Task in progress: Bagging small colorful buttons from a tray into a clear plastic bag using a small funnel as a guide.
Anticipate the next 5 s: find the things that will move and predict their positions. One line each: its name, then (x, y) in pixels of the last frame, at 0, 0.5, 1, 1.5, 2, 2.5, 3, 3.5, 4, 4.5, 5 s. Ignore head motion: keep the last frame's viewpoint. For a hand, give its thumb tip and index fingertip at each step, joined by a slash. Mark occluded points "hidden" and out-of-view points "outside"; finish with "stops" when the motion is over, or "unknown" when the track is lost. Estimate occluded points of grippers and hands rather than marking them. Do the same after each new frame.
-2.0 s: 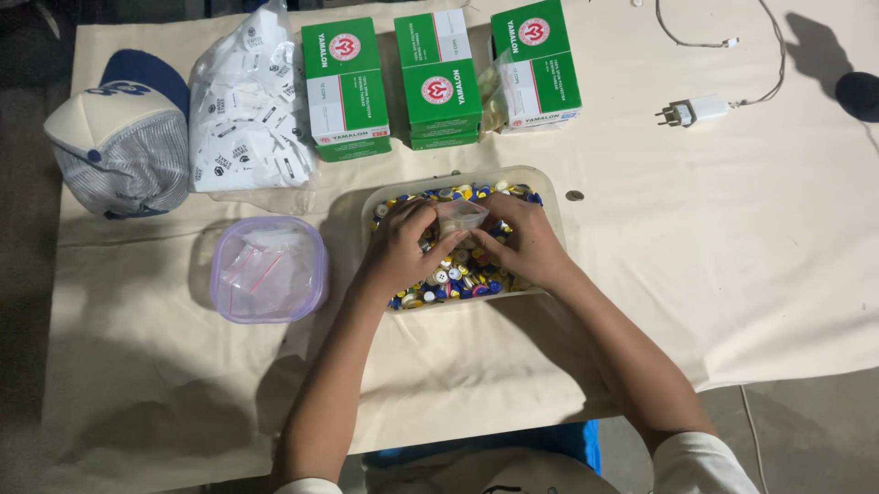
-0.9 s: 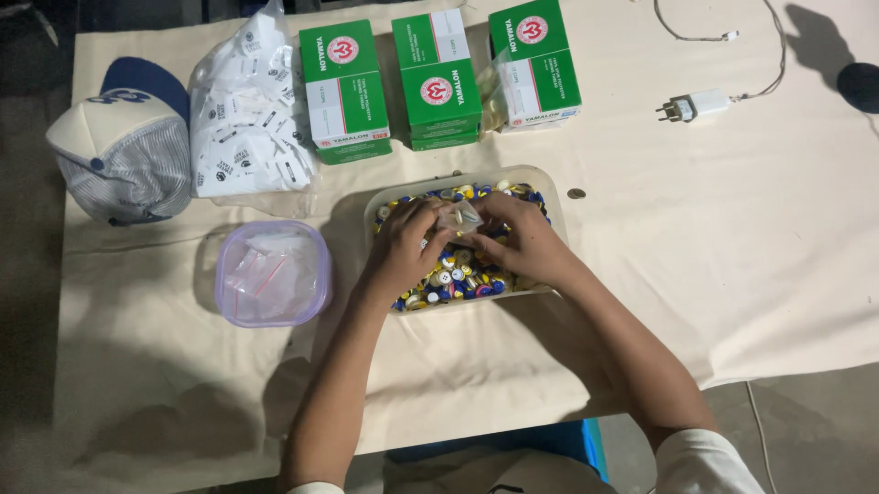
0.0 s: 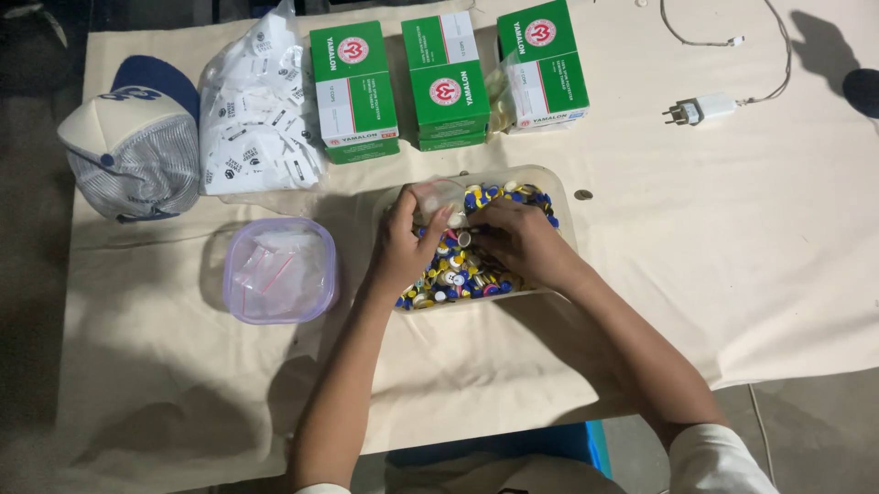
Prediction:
small clear zip bag: (441, 203) (432, 194) (438, 196) (449, 198) (450, 204) (454, 214) (457, 207) (411, 202) (393, 205) (398, 201) (404, 200)
left hand: (450, 204)/(441, 195) (439, 200)/(424, 187) (448, 203)/(432, 181) (463, 203)/(444, 208) (465, 208)/(451, 203) (461, 217)/(456, 216) (456, 219)/(452, 206) (408, 193)/(395, 163) (385, 183)/(391, 168) (383, 184)/(405, 158) (394, 187)/(411, 160)
right hand: (477, 240)/(468, 224) (494, 219)/(476, 203) (504, 211)/(488, 196) (501, 201)/(486, 193) (497, 197)/(486, 192) (473, 203)/(462, 196) (488, 190)/(480, 181) (471, 252)/(463, 217) (499, 221)/(474, 195) (492, 198)/(481, 196) (499, 213)/(486, 203)

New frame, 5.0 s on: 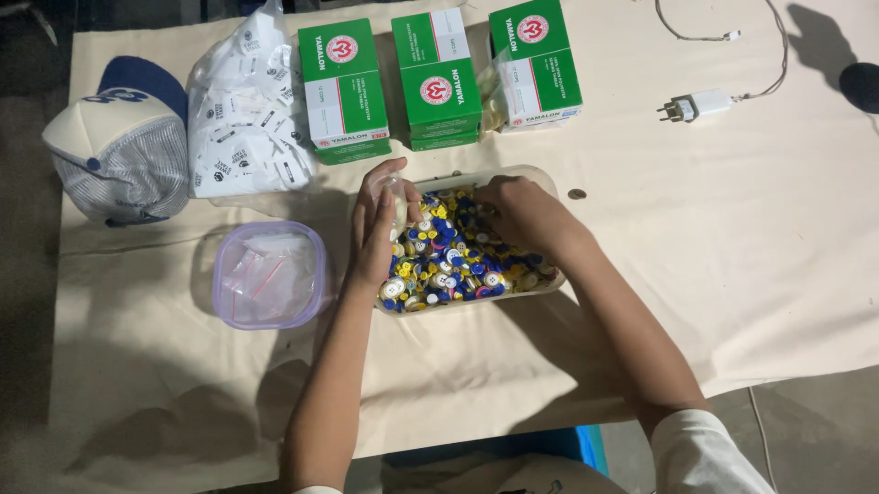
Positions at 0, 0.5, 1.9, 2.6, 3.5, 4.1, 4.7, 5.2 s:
small clear zip bag: (394, 203) (396, 203) (435, 217) (426, 213) (476, 189) (479, 192) (492, 193) (471, 198)
left hand: (383, 190)/(401, 162) (390, 193)/(404, 164) (460, 228)/(437, 187) (468, 207)/(420, 222) (418, 188)/(421, 136) (412, 190)/(424, 140) (426, 197)/(419, 216) (485, 216)/(466, 207)
right hand: (492, 214)/(479, 204) (489, 226)/(486, 205) (477, 213)/(461, 195) (459, 264)/(453, 206) (459, 209)/(477, 208) (463, 212)/(477, 214) (469, 204)/(478, 206) (464, 219)/(475, 207)

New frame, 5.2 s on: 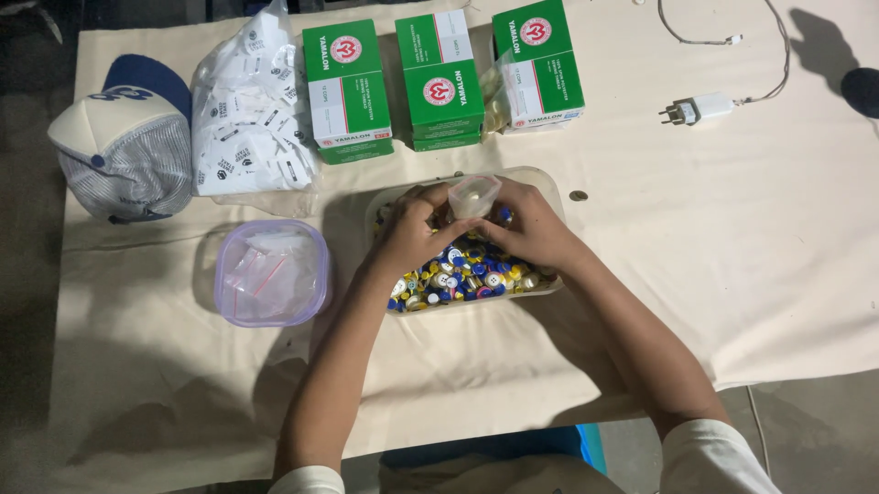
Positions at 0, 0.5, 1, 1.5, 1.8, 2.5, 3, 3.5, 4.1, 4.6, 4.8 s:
small clear zip bag: (472, 198) (473, 198) (462, 180) (466, 201) (463, 195) (468, 188) (470, 188) (461, 201) (438, 167) (423, 168) (449, 186)
left hand: (487, 216)/(468, 206) (471, 210)/(458, 210) (459, 199)/(440, 207) (468, 207)/(458, 197) (472, 214)/(452, 202) (471, 210)/(443, 214) (477, 210)/(454, 204) (463, 211)/(450, 210) (444, 194)/(435, 194) (442, 183)/(430, 169) (463, 197)/(439, 189)
right hand: (465, 218)/(476, 207) (478, 209)/(478, 192) (479, 208)/(475, 179) (481, 199)/(474, 183) (472, 220)/(477, 203) (480, 220)/(480, 199) (483, 203)/(495, 204) (472, 209)/(471, 188) (508, 187)/(493, 170) (486, 220)/(475, 212) (479, 210)/(471, 205)

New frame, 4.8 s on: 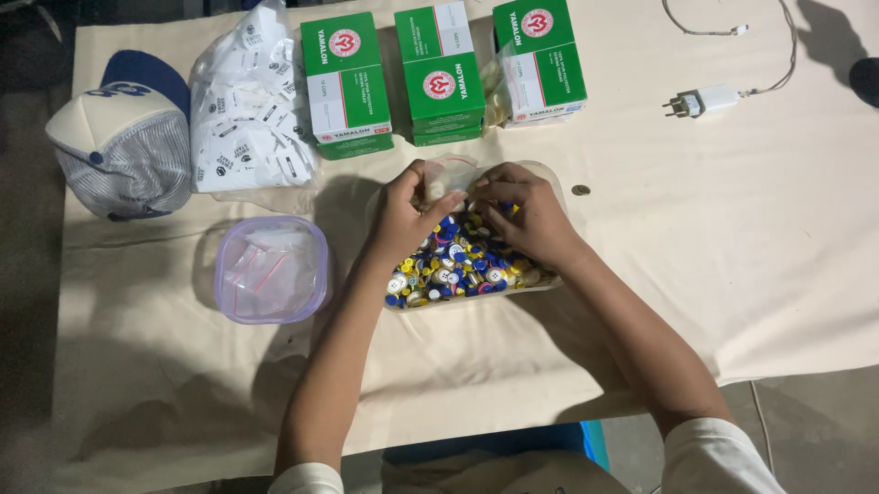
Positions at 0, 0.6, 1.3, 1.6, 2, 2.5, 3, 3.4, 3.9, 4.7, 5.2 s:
small clear zip bag: (448, 181) (467, 191) (457, 191) (462, 193) (462, 184) (473, 183) (469, 184) (476, 192) stops
left hand: (462, 192)/(438, 185) (468, 210)/(456, 187) (477, 211)/(452, 194) (478, 217)/(461, 183) (469, 203)/(451, 206) (471, 201)/(448, 207) (466, 200)/(442, 212) (465, 210)/(459, 195) (471, 208)/(453, 207) (471, 206)/(452, 193) (464, 201)/(464, 182)
right hand: (479, 206)/(470, 201) (500, 182)/(496, 171) (455, 234)/(478, 215) (470, 215)/(493, 217) (475, 209)/(479, 190) (483, 194)/(491, 187) (480, 203)/(481, 182) (481, 194)/(478, 175) (478, 199)/(491, 186) (477, 202)/(479, 174) (479, 202)/(476, 165)

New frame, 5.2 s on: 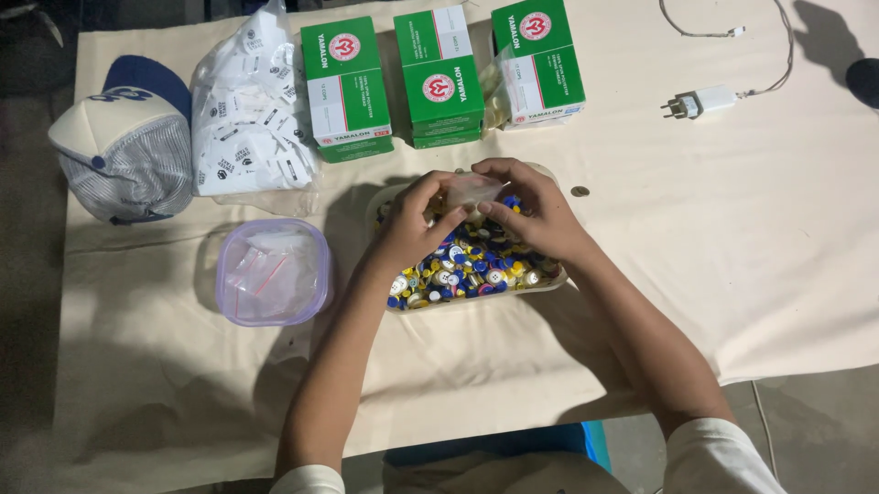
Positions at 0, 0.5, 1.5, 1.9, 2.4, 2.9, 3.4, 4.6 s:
small clear zip bag: (474, 192) (473, 189) (417, 191) (459, 205) (432, 194) (443, 194) (458, 207) (463, 199)
left hand: (463, 204)/(463, 185) (465, 209)/(456, 177) (397, 173)/(432, 161) (464, 210)/(477, 192) (419, 177)/(445, 160) (439, 192)/(452, 167) (469, 213)/(478, 185) (461, 201)/(453, 204)
right hand: (479, 204)/(476, 168) (481, 200)/(476, 170) (506, 180)/(499, 175) (484, 201)/(480, 191) (488, 223)/(483, 207) (486, 211)/(481, 202) (481, 211)/(473, 202) (462, 228)/(482, 201)

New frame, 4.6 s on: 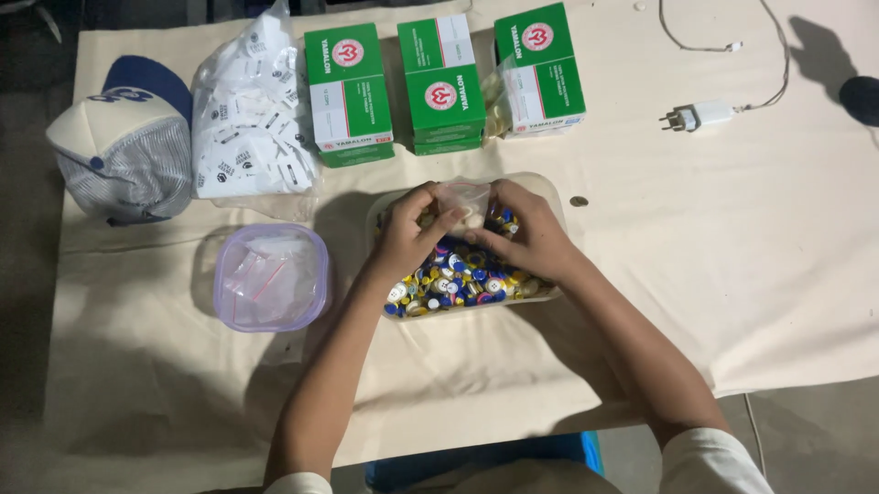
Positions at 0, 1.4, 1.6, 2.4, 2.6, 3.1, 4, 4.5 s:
right hand: (463, 235)/(484, 209) (469, 229)/(483, 217) (469, 229)/(485, 215) (474, 217)/(482, 198) (469, 222)/(475, 190) (475, 218)/(480, 193) (481, 207)/(487, 195) (483, 212)/(487, 197)

